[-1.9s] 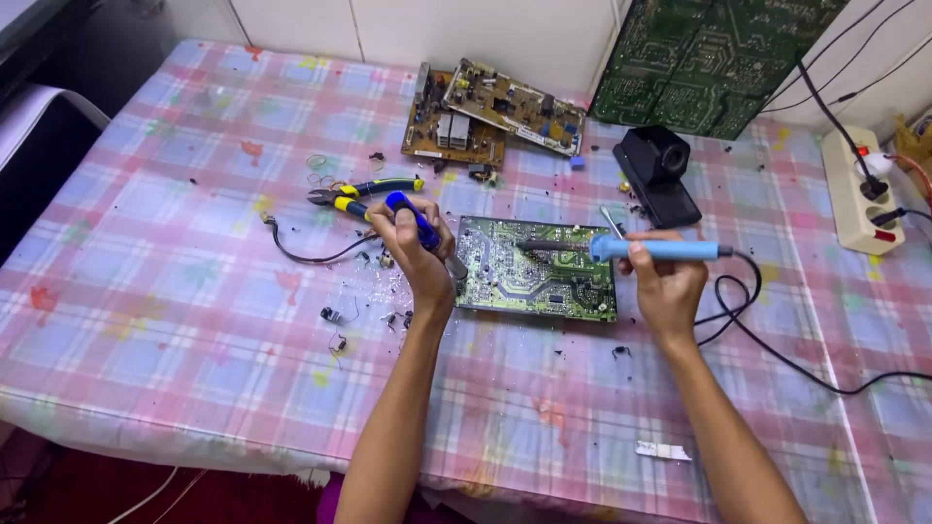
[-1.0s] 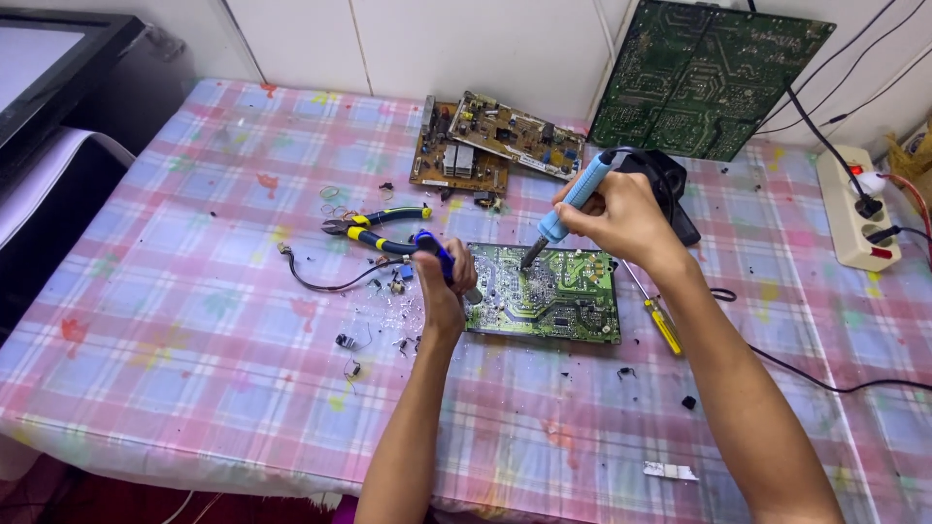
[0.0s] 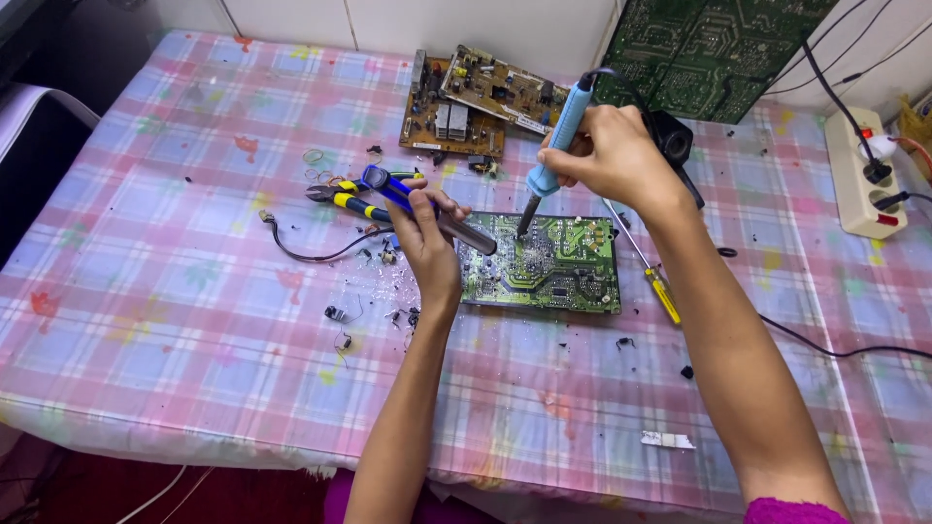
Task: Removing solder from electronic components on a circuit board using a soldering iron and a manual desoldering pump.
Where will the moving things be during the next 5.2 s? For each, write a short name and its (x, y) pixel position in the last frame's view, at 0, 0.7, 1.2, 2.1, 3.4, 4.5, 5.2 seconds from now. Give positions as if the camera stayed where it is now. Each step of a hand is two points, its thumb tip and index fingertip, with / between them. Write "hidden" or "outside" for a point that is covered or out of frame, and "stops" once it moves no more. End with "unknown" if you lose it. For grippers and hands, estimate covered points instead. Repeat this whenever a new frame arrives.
light blue soldering iron: (555, 157) (557, 170) (557, 175) (554, 167) (543, 166) (639, 243) (636, 248)
blue and grey desoldering pump: (430, 211) (439, 212) (435, 218) (435, 230) (432, 233) (437, 222) (427, 231)
left hand: (414, 193)/(424, 182) (438, 189)/(431, 177) (435, 198)/(442, 209) (405, 203)/(438, 237) (396, 211)/(440, 239) (447, 197)/(443, 192) (413, 205)/(393, 211)
right hand: (544, 157)/(557, 166) (548, 179)/(545, 166) (549, 184)/(543, 172) (542, 174)/(540, 167) (529, 169)/(544, 173) (639, 235)/(636, 229) (636, 239)/(634, 235)

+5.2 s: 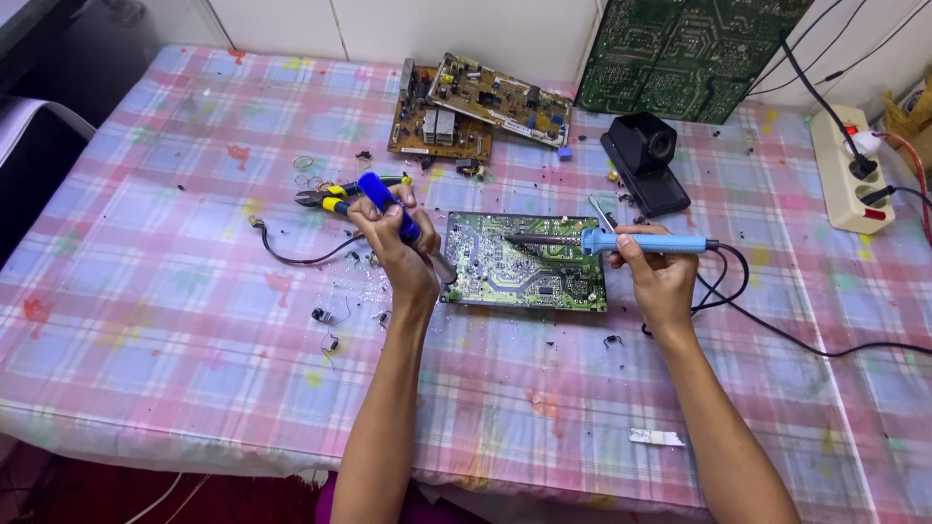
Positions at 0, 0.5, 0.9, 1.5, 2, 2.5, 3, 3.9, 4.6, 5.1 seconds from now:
light blue soldering iron: (617, 243) (586, 192) (557, 175) (586, 183) (629, 243) (669, 236) (661, 241) (609, 244) (557, 186) (539, 172)
blue and grey desoldering pump: (409, 230) (413, 221) (427, 202) (448, 202) (463, 208) (476, 212) (452, 205) (448, 204) stops
left hand: (395, 204)/(375, 210) (411, 200)/(399, 188) (452, 198)/(429, 175) (464, 207)/(446, 189) (479, 214)/(464, 196) (488, 216)/(477, 203) (467, 210)/(455, 199) (466, 209)/(450, 193) stops
right hand: (617, 234)/(616, 230) (571, 193)/(574, 189) (545, 174)/(547, 178) (574, 181)/(576, 174) (633, 235)/(632, 230) (675, 228)/(676, 223) (666, 231)/(666, 227) (613, 236)/(612, 233) (550, 180)/(548, 179) (531, 169)/(531, 171)

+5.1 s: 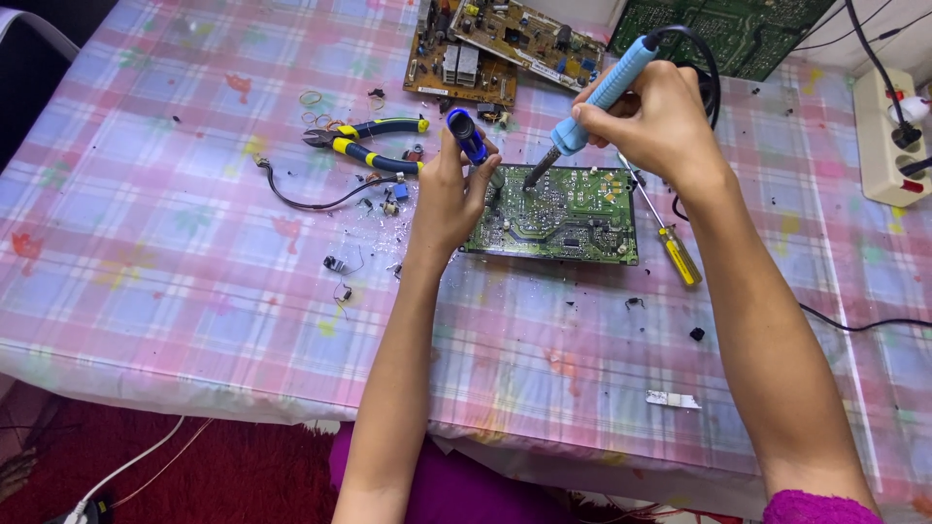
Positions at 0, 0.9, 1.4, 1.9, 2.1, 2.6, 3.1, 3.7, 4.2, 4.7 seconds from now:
light blue soldering iron: (587, 115) (651, 198) (646, 204) (666, 153) (649, 159) (657, 211) (653, 210) (639, 188) (638, 163) (644, 167)
blue and grey desoldering pump: (475, 146) (463, 167) (489, 181) (515, 196) (515, 203) (463, 181) stops
small green circuit board: (552, 214) (552, 214) (552, 214) (555, 217) (558, 228) (554, 238) stops
left hand: (497, 159)/(479, 142) (483, 171)/(466, 158) (503, 189)/(491, 169) (534, 205)/(524, 182) (532, 208)/(521, 185) (476, 186)/(460, 168) stops
right hand: (579, 112)/(577, 113) (657, 189)/(655, 187) (654, 194)/(651, 188) (665, 144)/(668, 145) (644, 150)/(646, 152) (664, 195)/(658, 197) (659, 196)/(653, 197) (644, 170)/(644, 177) (639, 152)/(635, 152) (646, 154)/(642, 153)

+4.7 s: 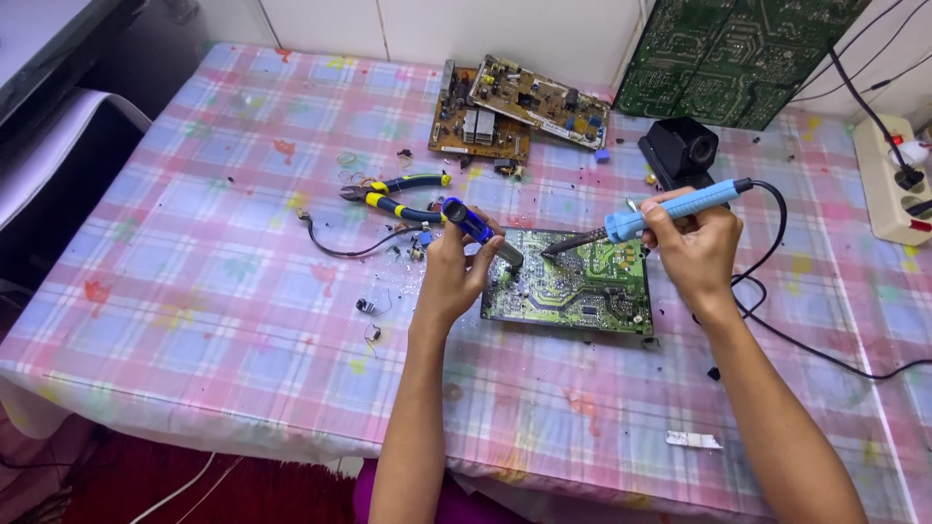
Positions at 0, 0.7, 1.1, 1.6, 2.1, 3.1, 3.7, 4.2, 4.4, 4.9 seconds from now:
light blue soldering iron: (647, 217) (598, 180) (586, 189) (597, 184) (579, 173) (661, 247) (661, 258) stops
blue and grey desoldering pump: (484, 233) (483, 233) (437, 230) (433, 253) (427, 254) (486, 232) stops
left hand: (497, 239)/(484, 222) (500, 238)/(486, 224) (449, 221)/(446, 215) (412, 236)/(449, 264) (414, 243)/(405, 239) (505, 233)/(482, 217) (510, 238)/(494, 222) stops
right hand: (647, 206)/(644, 204) (589, 184)/(591, 182) (578, 193)/(572, 183) (588, 188)/(582, 178) (569, 173)/(574, 172) (661, 237)/(657, 235) (667, 247)/(663, 246) (665, 248)/(662, 247) (668, 252)/(664, 252) (664, 255)/(658, 256)

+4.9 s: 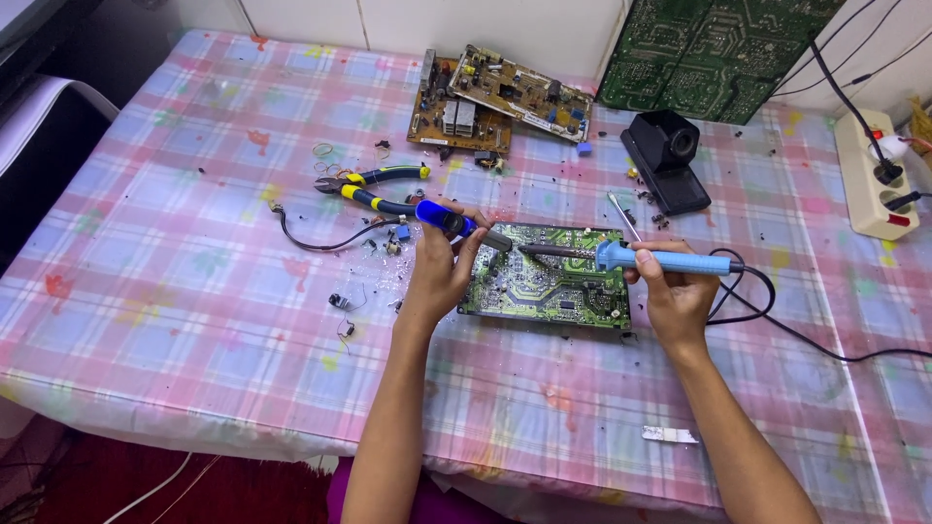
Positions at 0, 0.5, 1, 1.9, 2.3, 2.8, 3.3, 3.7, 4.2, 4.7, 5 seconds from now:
light blue soldering iron: (633, 258) (601, 215) (607, 212) (638, 250) (639, 252) (623, 218) (582, 179) (596, 187) (639, 232) (638, 235) (618, 190)
right hand: (639, 248)/(634, 249) (597, 203)/(601, 208) (606, 204)/(605, 205) (645, 239)/(642, 241) (649, 241)/(645, 244) (616, 212)/(615, 209) (574, 175)/(574, 176) (587, 182)/(590, 184) (649, 216)/(642, 222) (648, 220)/(641, 225) (609, 175)/(613, 192)

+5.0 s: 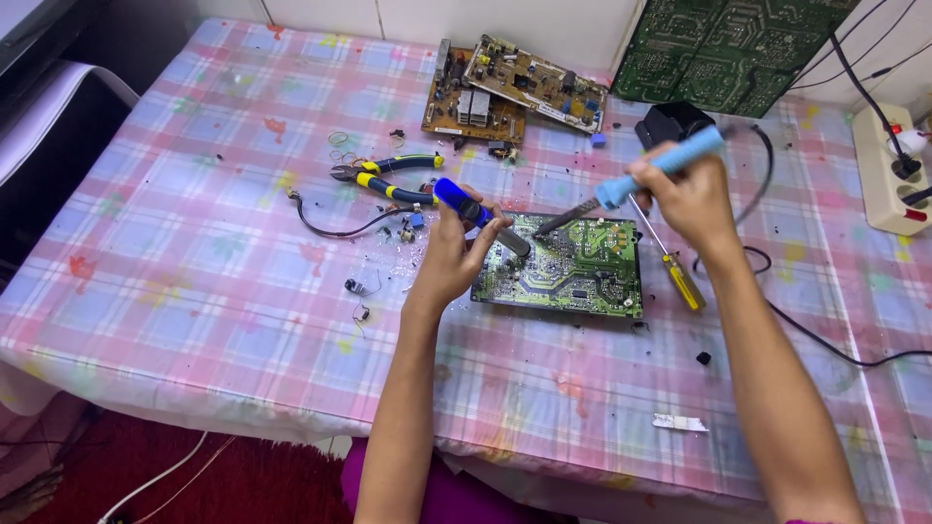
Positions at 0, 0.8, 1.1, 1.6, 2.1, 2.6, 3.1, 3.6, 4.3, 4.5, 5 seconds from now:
light blue soldering iron: (635, 179) (618, 173) (651, 238) (640, 280) (589, 322) (620, 288) (650, 264) (647, 262) (643, 271) (636, 256) (605, 185)
right hand: (627, 164)/(630, 181) (610, 167)/(612, 171) (655, 226)/(650, 228) (641, 272)/(643, 272) (577, 327)/(575, 323) (615, 281)/(614, 283) (664, 253)/(656, 256) (659, 250)/(652, 251) (653, 258)/(648, 262) (640, 240)/(637, 246) (595, 183)/(596, 179)

